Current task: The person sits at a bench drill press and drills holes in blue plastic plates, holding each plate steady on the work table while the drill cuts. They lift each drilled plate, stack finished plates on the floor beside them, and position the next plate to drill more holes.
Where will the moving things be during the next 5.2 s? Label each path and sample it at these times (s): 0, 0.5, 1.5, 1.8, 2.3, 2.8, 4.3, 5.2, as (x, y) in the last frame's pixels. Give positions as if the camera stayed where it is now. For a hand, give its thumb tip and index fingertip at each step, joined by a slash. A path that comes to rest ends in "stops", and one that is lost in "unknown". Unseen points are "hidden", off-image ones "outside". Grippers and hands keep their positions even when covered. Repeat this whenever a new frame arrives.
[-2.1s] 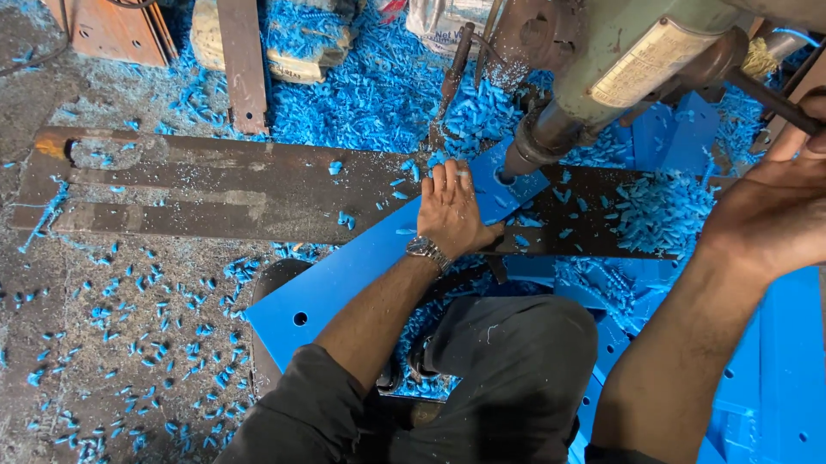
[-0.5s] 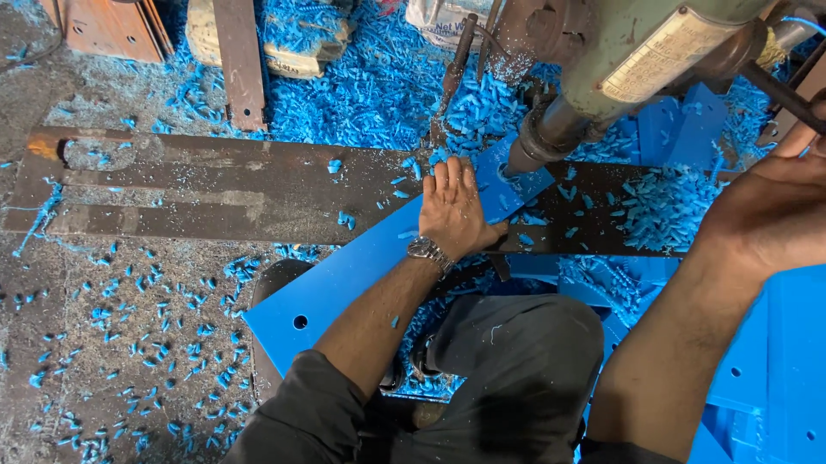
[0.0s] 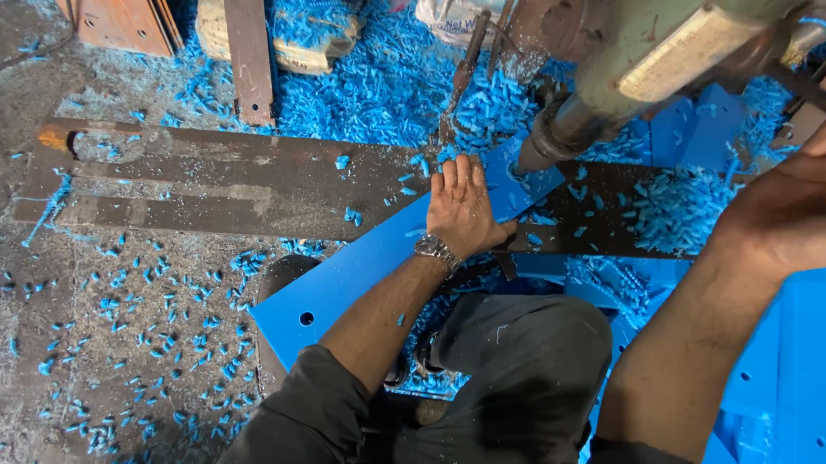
long blue plastic plate: (400, 251) (399, 255) (351, 343) (349, 334) (341, 303) (362, 288) (365, 262) (397, 363)
spoked metal drill press feed handle: (742, 63) (736, 61) (773, 41) stops
left hand: (513, 230)/(467, 161) (512, 226)/(468, 161) (443, 315)/(447, 277) (459, 358)/(468, 317) (466, 351)/(495, 326) (467, 357)/(495, 335) (422, 400)/(411, 372) (389, 450)/(387, 354)

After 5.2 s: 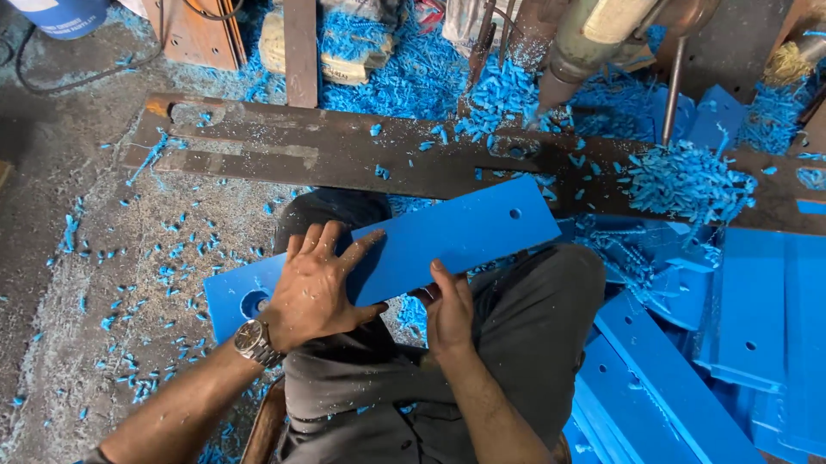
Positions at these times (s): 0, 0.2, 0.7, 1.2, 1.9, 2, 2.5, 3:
long blue plastic plate: (390, 258) (399, 237) (425, 201) (428, 192) (431, 187) (430, 185) (421, 195) (423, 193)
left hand: (379, 315)/(380, 231) (398, 287)/(389, 216) (430, 255)/(424, 177) (492, 197)/(468, 131) (495, 196)/(467, 123) (495, 196)/(467, 124) (504, 187)/(466, 121) (504, 185)/(468, 120)
right hand: (438, 265)/(431, 256) (445, 239)/(440, 238) (448, 231)/(443, 234) (462, 214)/(438, 220) unknown

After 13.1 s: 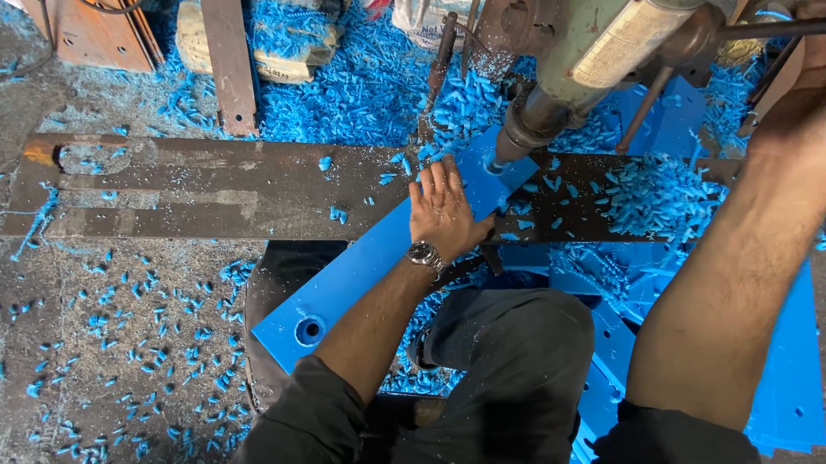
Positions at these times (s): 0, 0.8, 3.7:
right hand: outside outside/(824, 27) (613, 105)/(636, 67)

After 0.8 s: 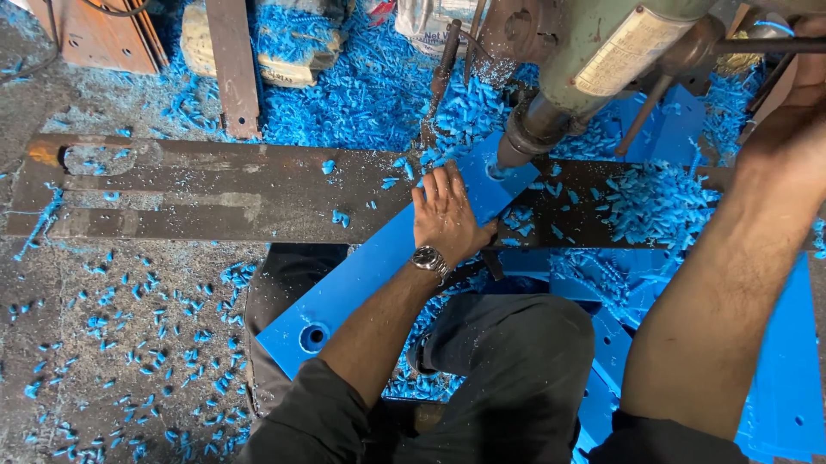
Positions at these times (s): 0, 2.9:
right hand: outside/(822, 34) (614, 110)/(637, 73)

